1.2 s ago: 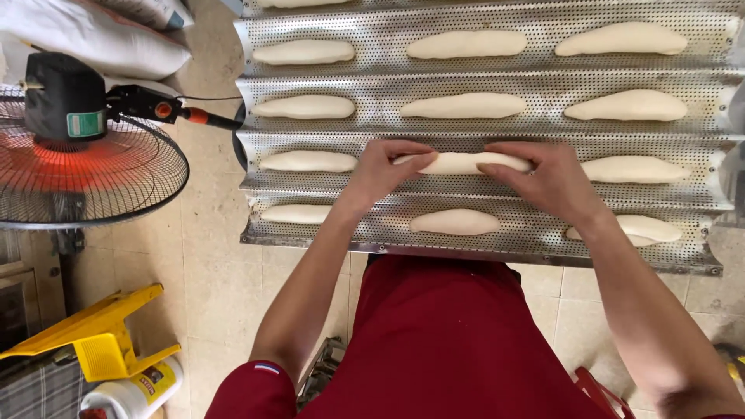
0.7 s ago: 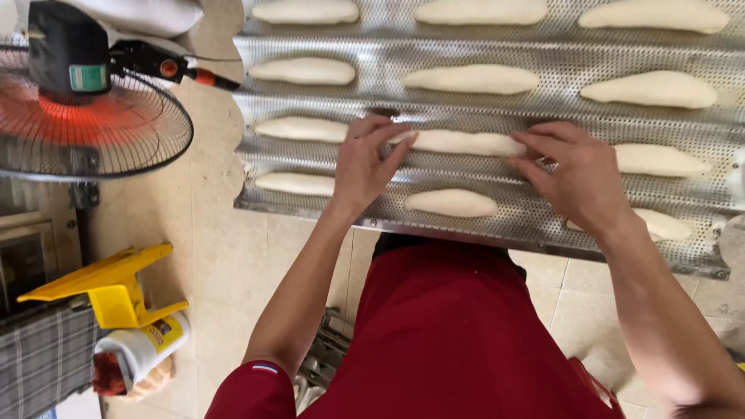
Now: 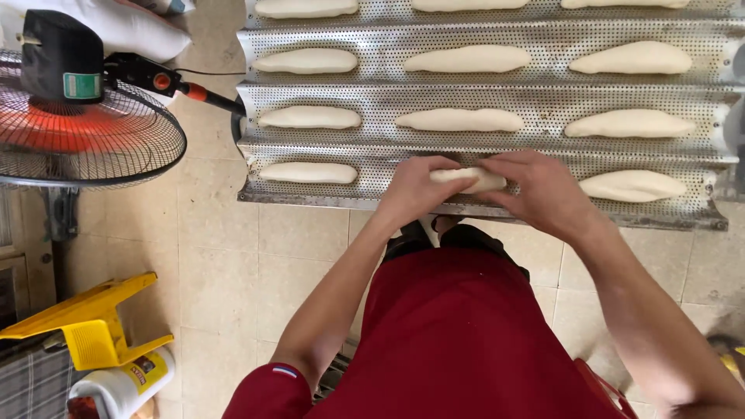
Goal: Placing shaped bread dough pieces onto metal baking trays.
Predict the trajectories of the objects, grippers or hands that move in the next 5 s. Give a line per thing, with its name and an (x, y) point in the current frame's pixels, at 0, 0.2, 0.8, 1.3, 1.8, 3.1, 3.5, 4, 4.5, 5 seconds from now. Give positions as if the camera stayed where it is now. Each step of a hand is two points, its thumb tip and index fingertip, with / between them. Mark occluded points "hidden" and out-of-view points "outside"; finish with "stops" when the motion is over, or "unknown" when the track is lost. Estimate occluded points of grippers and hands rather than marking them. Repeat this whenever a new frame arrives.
shaped bread dough piece: (468, 178) (454, 166) (448, 171) (431, 189) stops
shaped bread dough piece: (625, 2) (625, 2) (625, 2) (625, 2) (625, 2) (625, 2) (608, 0) outside outside (647, 1)
shaped bread dough piece: (631, 58) (631, 58) (631, 58) (631, 58) (631, 58) (631, 58) (631, 58) (631, 58) (631, 58) (607, 60)
left hand: (468, 170)/(459, 176) (462, 173)/(456, 154) (403, 168)/(404, 160) (416, 148)/(416, 134) outside outside outside outside outside (598, 26)/(582, 26)
right hand: (478, 198)/(476, 166) (486, 188)/(482, 155) (498, 178)/(503, 162) (540, 147)/(537, 133) outside outside (590, 20)/(582, 7) (655, 14)/outside (704, 8)/outside (597, 81)/(588, 63)

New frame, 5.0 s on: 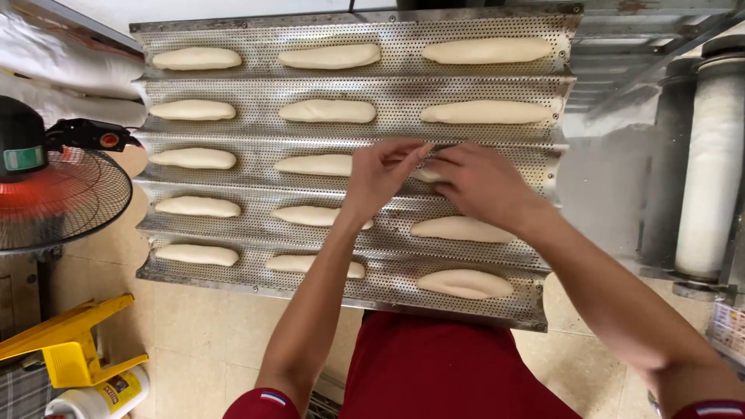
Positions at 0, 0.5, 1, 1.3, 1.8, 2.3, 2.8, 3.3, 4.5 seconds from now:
shaped bread dough piece: (442, 172) (484, 173) (502, 174) (493, 181) (482, 199) stops
shaped bread dough piece: (463, 229) (463, 229) (463, 229) (463, 229) (438, 237) (465, 248) (477, 258) (482, 256) (482, 256)
left hand: (424, 148)/(423, 140) (483, 176)/(474, 155) (468, 173)/(467, 160) (446, 179)/(439, 164) (425, 219)/(426, 206) (463, 242)/(456, 223) (442, 245)/(441, 229) (433, 272)/(433, 256) (457, 272)/(466, 260)
right hand: (440, 186)/(433, 169) (494, 192)/(495, 155) (541, 182)/(542, 161) (544, 188)/(548, 164) (438, 249)/(432, 229) (475, 257)/(472, 227) (513, 262)/(513, 234) (470, 296)/(468, 272) (496, 305)/(494, 272)

